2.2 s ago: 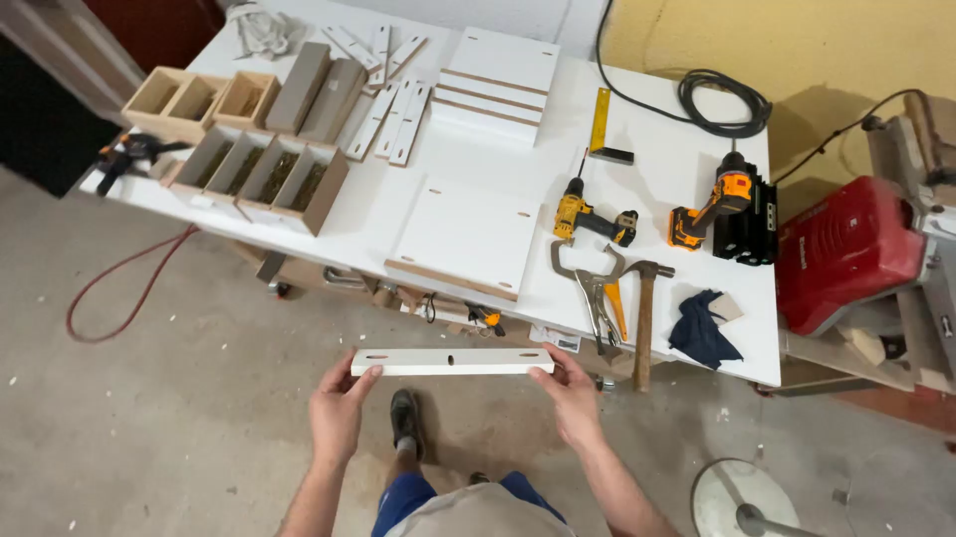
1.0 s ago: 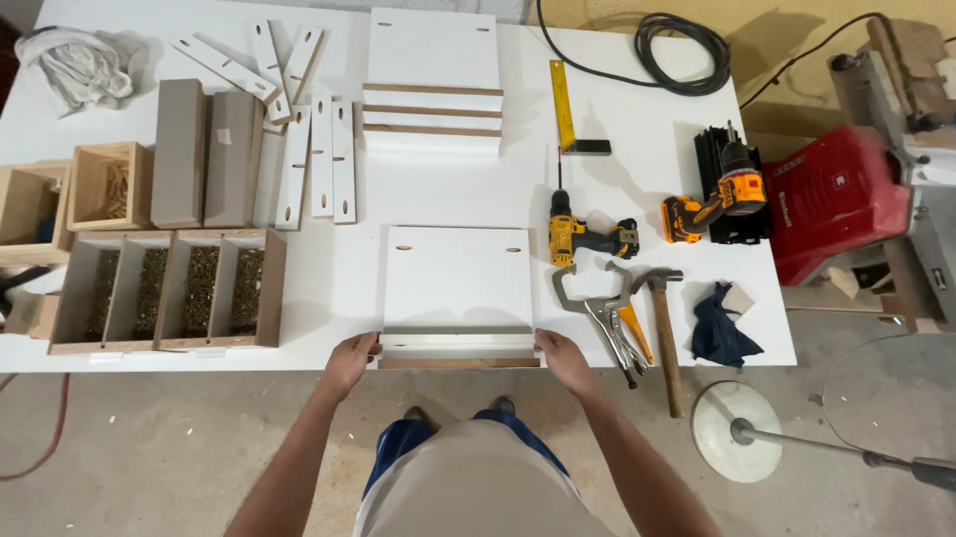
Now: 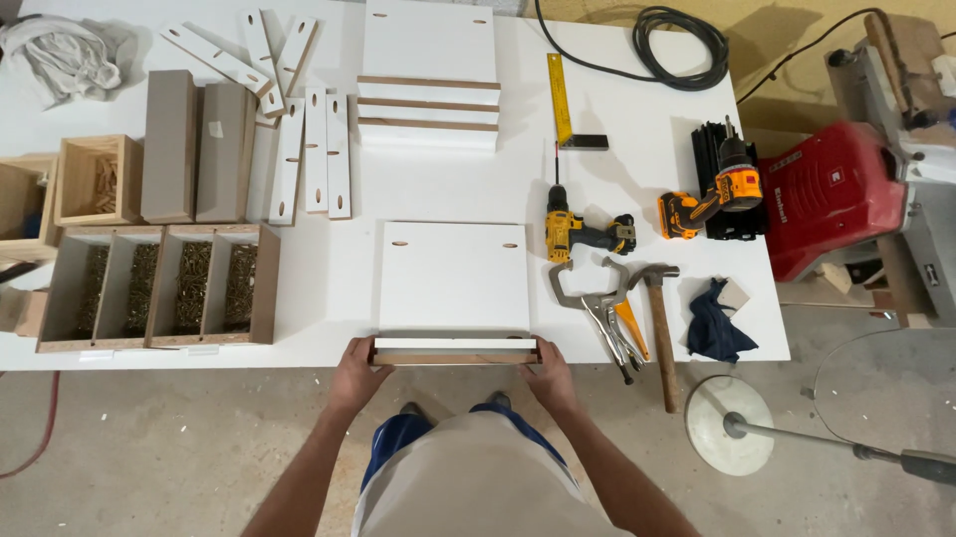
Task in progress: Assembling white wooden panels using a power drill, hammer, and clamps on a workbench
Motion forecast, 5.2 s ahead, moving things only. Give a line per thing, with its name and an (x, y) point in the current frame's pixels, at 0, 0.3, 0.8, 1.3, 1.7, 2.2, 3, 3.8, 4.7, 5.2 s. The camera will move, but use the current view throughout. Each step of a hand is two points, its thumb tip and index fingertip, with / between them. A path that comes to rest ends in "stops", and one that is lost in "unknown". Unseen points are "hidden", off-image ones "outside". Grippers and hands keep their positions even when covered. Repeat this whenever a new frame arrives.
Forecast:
left hand: (391, 370)/(376, 339) (392, 368)/(375, 345) (393, 370)/(374, 355) (394, 366)/(374, 350) (386, 366)/(379, 344) (387, 369)/(375, 351) (387, 365)/(377, 344) (388, 365)/(375, 355) (385, 391)/(353, 342) (442, 368)/(440, 341)
right hand: (520, 366)/(533, 337) (516, 368)/(534, 342) (518, 362)/(532, 352) (521, 360)/(535, 345) (528, 363)/(529, 337) (532, 361)/(538, 350) (525, 363)/(529, 336) (521, 363)/(533, 352) (603, 343)/(623, 325) (607, 343)/(625, 328)

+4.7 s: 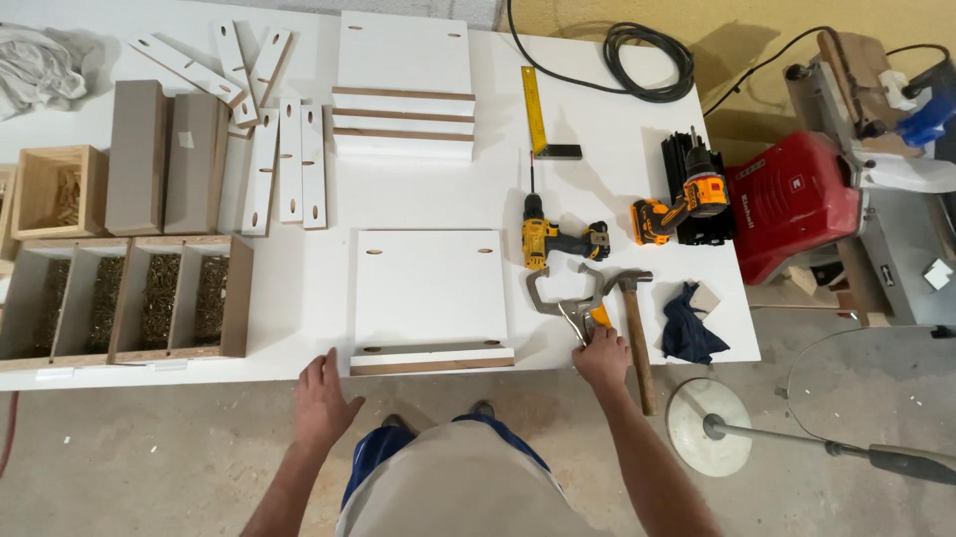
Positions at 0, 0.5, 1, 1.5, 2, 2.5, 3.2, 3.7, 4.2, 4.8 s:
metal locking C-clamp: (575, 312) (578, 310) (570, 346) (484, 428) (468, 400) (468, 379) stops
left hand: (364, 400)/(330, 352) (422, 376)/(419, 349) (420, 370)/(415, 352) (417, 369)/(414, 351) (417, 367)/(415, 351) (420, 369)/(416, 351) (427, 371)/(426, 352) (401, 356)/(374, 334) (355, 359)/(349, 366) (404, 384)/(405, 351)
right hand: (581, 348)/(600, 329) (586, 348)/(602, 332) (575, 388)/(591, 394) (510, 466)/(497, 455) (483, 433)/(477, 411) (480, 402)/(481, 394) (473, 405)/(481, 402) stops

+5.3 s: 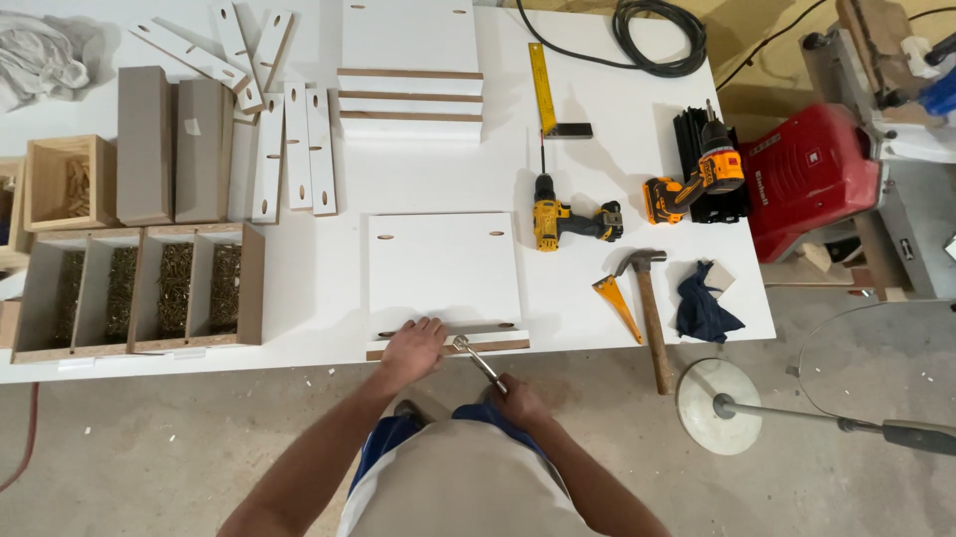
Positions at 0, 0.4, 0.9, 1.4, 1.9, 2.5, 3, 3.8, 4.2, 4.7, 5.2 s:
left hand: (439, 357)/(439, 340) (439, 357)/(439, 340) (439, 356)/(438, 339) (376, 337)/(369, 344) (376, 341)/(376, 359) (379, 343)/(368, 352) stops
right hand: (490, 388)/(498, 387) (488, 388)/(497, 389) (491, 390)/(500, 380) (518, 331)/(521, 354) (513, 326)/(525, 336) (513, 332)/(522, 344) (515, 331)/(521, 350) (511, 331)/(523, 338) (516, 333)/(518, 352) (517, 334)/(520, 337) (513, 336)/(519, 337)

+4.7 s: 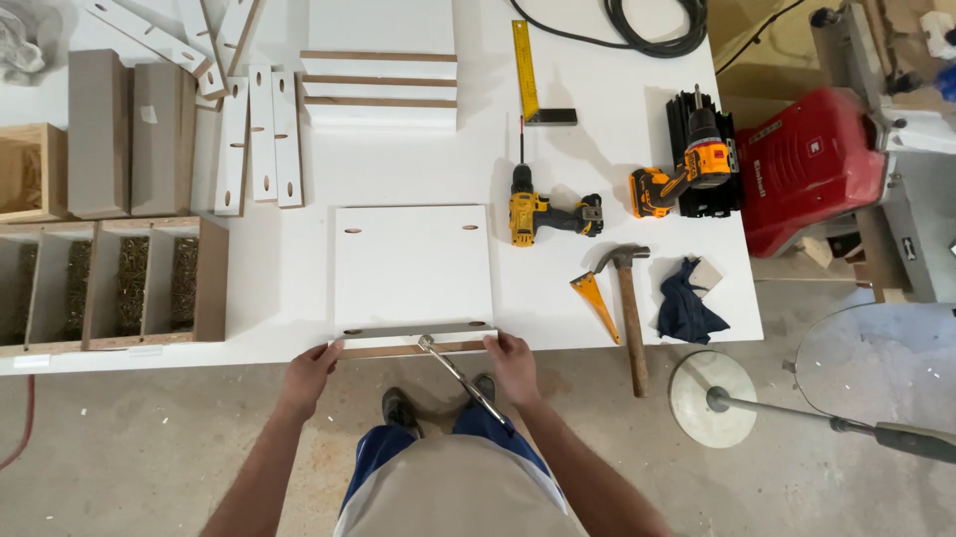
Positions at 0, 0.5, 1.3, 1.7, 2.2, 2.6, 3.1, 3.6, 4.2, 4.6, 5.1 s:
yellow cordless drill with long bit: (535, 215) (535, 215) (535, 215) (535, 215) (535, 215) (535, 215) (535, 215) (538, 216) (562, 218) (458, 379) (409, 380)
left hand: (340, 341)/(328, 348) (344, 343)/(331, 350) (339, 362)/(339, 335) (343, 362)/(345, 339) (341, 359)/(345, 340) (381, 354)/(382, 339) (392, 357)/(380, 335) (406, 363)/(390, 334) (124, 292)/(135, 293) (139, 272)/(144, 271) (110, 249)/(118, 256)
right hand: (484, 335)/(491, 337) (480, 337)/(490, 337) (491, 352)/(491, 326) (492, 353)/(489, 328) (491, 354)/(490, 329) (474, 352)/(474, 333) (456, 355)/(471, 331) (553, 231)/(551, 197) (543, 228)/(563, 218) (427, 385)/(444, 370) (399, 369)/(403, 364)

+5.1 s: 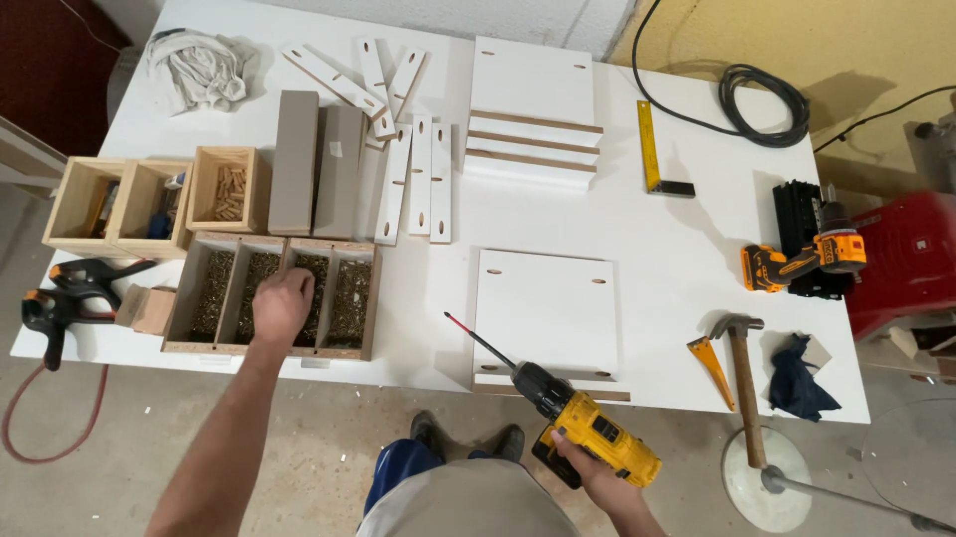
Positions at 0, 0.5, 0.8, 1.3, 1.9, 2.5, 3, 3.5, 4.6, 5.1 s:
yellow cordless drill with long bit: (592, 430) (637, 448) (661, 459) (690, 434) (627, 368) (610, 347) (602, 350) (603, 358) stops
small screw: hidden (481, 323) (512, 323) (545, 355) (546, 368) (544, 372) hidden hidden hidden hidden
left hand: (306, 272)/(309, 280) (470, 317)/(471, 310) (502, 319)/(501, 312) (550, 358)/(555, 357) (542, 366)/(552, 371) (542, 370)/(549, 374) (538, 405)/(543, 373) (530, 394)/(538, 377) (530, 385)/(536, 376) (529, 386)/(536, 377)
right hand: (581, 418)/(571, 413) (634, 435)/(616, 416) (623, 456)/(624, 444) (667, 461)/(669, 472) (622, 392)/(629, 388) (611, 374)/(629, 388) (606, 376)/(615, 382) (602, 376)/(604, 374) (603, 374)/(600, 365) (604, 375)/(598, 359)

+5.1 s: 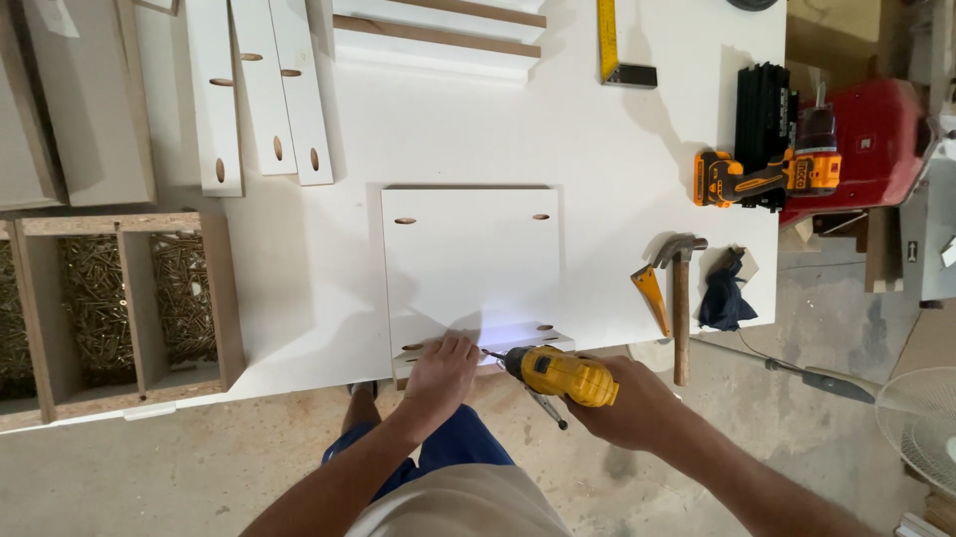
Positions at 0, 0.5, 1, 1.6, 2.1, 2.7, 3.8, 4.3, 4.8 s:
metal locking C-clamp: (544, 403) (544, 403) (544, 403) (544, 403) (544, 403) (544, 403) (535, 382) (621, 428) (641, 295)
yellow cordless drill with long bit: (563, 376) (561, 368) (559, 366) (628, 299) (606, 193) (626, 191) stops
left hand: (462, 361)/(470, 350) (461, 363)/(471, 349) (464, 366)/(471, 348) (474, 371)/(466, 361) (470, 366)/(469, 356) (467, 370)/(469, 353) (473, 370)/(469, 353) (474, 364)/(470, 350) (479, 385)/(479, 357)
right hand: (563, 399)/(553, 366) (566, 387)/(572, 389) (565, 386)/(565, 382) (638, 338)/(650, 329) (622, 207)/(622, 167) (594, 408)/(573, 399) (535, 398)/(534, 391) (613, 446)/(610, 434) (623, 310)/(647, 304)

